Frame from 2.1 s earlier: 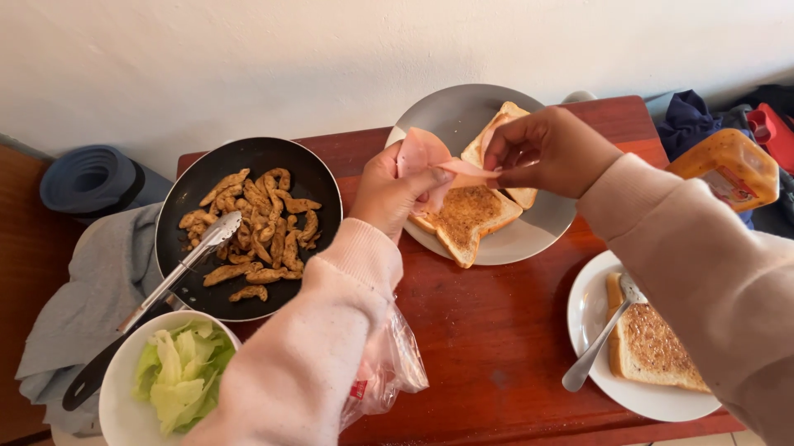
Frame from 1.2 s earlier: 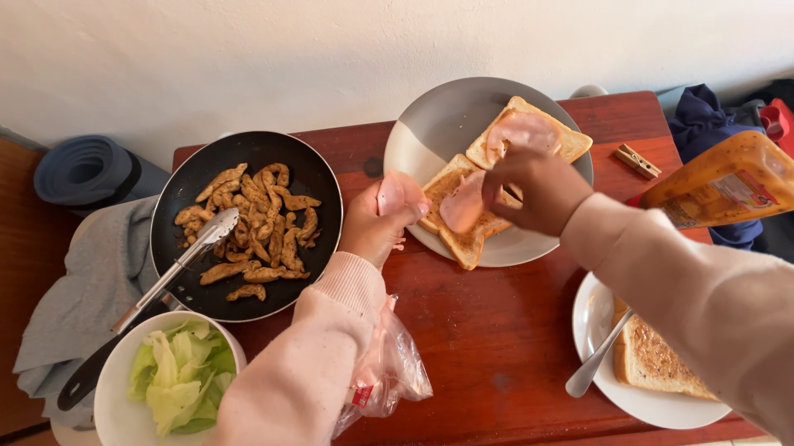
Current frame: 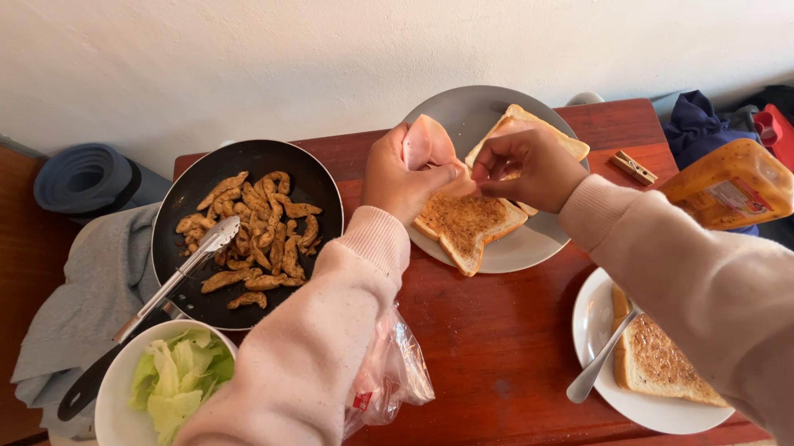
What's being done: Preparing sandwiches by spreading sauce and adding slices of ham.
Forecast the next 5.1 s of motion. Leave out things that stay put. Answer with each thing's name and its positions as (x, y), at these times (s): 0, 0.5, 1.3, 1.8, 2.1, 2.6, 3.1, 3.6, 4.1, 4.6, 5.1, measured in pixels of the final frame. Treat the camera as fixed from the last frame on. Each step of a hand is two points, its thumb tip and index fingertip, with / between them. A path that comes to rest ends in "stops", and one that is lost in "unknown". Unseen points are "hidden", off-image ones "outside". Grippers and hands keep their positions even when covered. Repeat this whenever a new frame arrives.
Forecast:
round ham slice: (459, 183) (470, 195) (464, 186) (444, 221) stops
thin ham slice: (427, 142) (429, 146) (431, 173) (431, 168) (505, 169) (649, 290) (768, 361) (694, 366) (693, 353) (684, 362) (661, 332)
left hand: (456, 168)/(440, 151) (455, 170)/(440, 152) (444, 193)/(429, 176) (415, 163)/(439, 154) (478, 176)/(514, 161) (665, 333)/(637, 275) (763, 384)/(752, 364) (690, 373)/(674, 358) (677, 375)/(675, 353) (685, 373)/(683, 351) (650, 382)/(657, 362)
right hand: (481, 196)/(476, 179) (479, 215)/(475, 185) (491, 184)/(492, 178) (497, 187)/(487, 174) (542, 167)/(527, 142) (694, 303)/(694, 298) outside (758, 374)/(757, 366) (735, 340)/(733, 336) (735, 360)/(725, 351) (710, 325)/(719, 315)

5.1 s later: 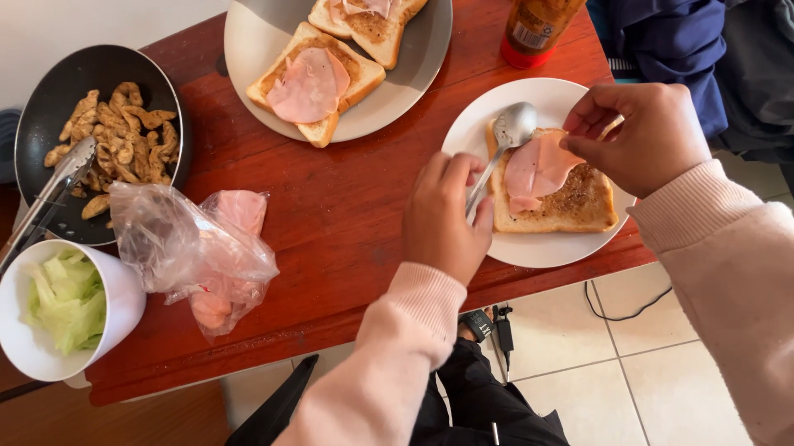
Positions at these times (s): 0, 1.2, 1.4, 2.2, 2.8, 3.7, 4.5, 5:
thin ham slice: (538, 167) (494, 188) stops
clear plastic bag of ham: (198, 255) (212, 253) (195, 251) (238, 234) (241, 242) (189, 254) (190, 224) (190, 224)
small ham piece: hidden hidden hidden hidden hidden (36, 266) (58, 230) (74, 257)
folded ham slice: hidden hidden hidden hidden hidden hidden (116, 232) (20, 188)
left hand: (488, 200)/(479, 172) (164, 240)/(165, 237) (100, 226)/(108, 227) (144, 187)/(144, 181) (137, 289)/(135, 281) (102, 272)/(92, 245) (67, 228)/(97, 214) outside
right hand: (569, 141)/(577, 128) (197, 268)/(152, 235) (143, 177)/(120, 136) (239, 255)/(220, 245) (244, 252)/(236, 246) (118, 225)/(124, 212) (141, 207)/(149, 198) (166, 195)/(168, 186)

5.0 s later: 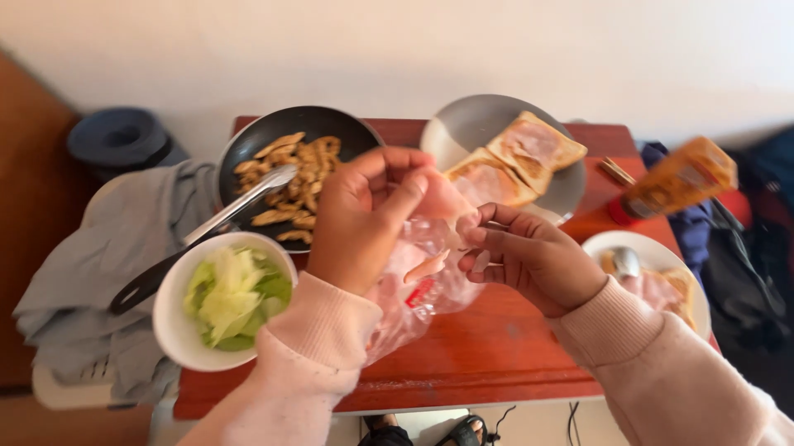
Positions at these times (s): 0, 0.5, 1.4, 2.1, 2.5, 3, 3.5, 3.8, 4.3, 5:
small ham piece: (434, 260) (698, 291) (673, 298) (705, 295) (681, 288) (689, 295) (726, 302) stops
folded ham slice: (438, 197) (575, 262) (644, 311) (692, 331) (688, 352) (665, 319) (687, 280) (693, 277) (708, 273) (711, 281)
left hand: (420, 179)/(426, 166) (559, 234)/(573, 227) (633, 290)/(641, 284) (688, 312)/(685, 311) (689, 338)/(687, 337) (664, 304)/(660, 306) (705, 269)/(703, 269) (719, 270)/(715, 269) (727, 261)/(705, 263) (705, 272)/(697, 272)
right hand: (485, 232)/(478, 225) (745, 273)/(723, 267) (676, 311)/(678, 295) (671, 323)/(671, 311) (647, 322)/(651, 310) (679, 318)/(681, 307) (704, 290)/(695, 274) (700, 291)/(696, 278) (712, 274)/(721, 276) (733, 290)/(743, 284)

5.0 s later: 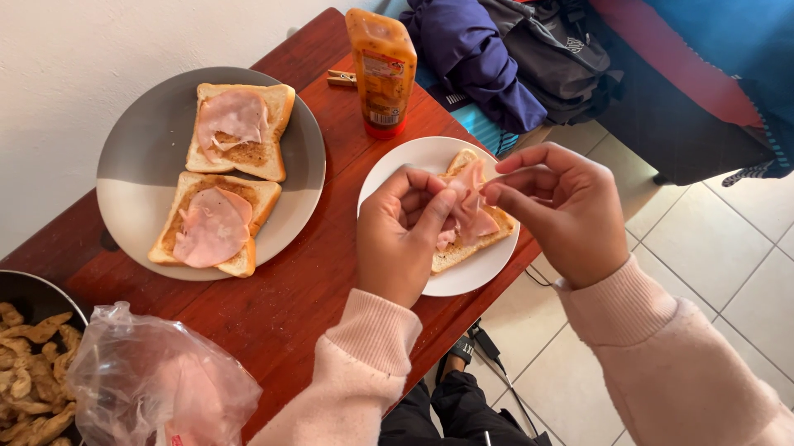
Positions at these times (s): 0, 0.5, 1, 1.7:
folded ham slice: (466, 196) (469, 205) (469, 222) (458, 213)
left hand: (454, 192)/(448, 196) (460, 216)/(454, 217) (436, 212)/(429, 214) (453, 236)/(449, 226)
right hand: (489, 193)/(500, 171) (472, 221)/(477, 197) (499, 199)/(500, 200) (477, 217)/(477, 203)

